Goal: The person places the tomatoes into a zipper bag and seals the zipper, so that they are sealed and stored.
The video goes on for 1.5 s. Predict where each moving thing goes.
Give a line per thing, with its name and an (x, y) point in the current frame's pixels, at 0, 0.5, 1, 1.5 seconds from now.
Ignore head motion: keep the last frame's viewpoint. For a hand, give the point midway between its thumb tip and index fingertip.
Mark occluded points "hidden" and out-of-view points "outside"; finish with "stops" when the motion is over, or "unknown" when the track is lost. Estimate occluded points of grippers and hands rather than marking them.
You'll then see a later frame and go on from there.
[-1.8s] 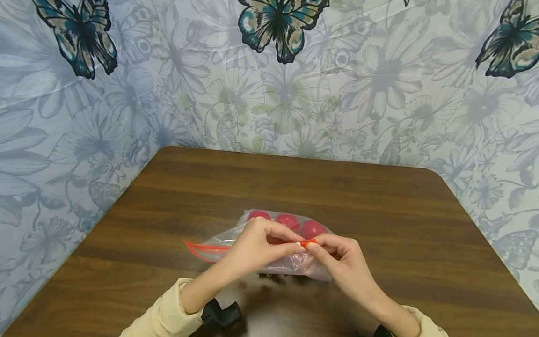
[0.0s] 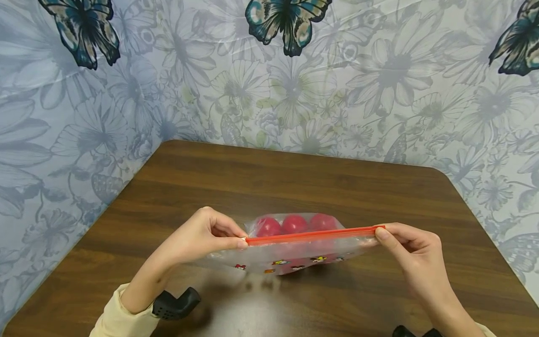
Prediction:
clear Mickey zipper bag with tomatoes: (296, 247) (304, 250) (309, 229) (303, 175)
left hand: (246, 247) (226, 245) (224, 192) (228, 126)
right hand: (373, 234) (393, 231) (397, 188) (381, 133)

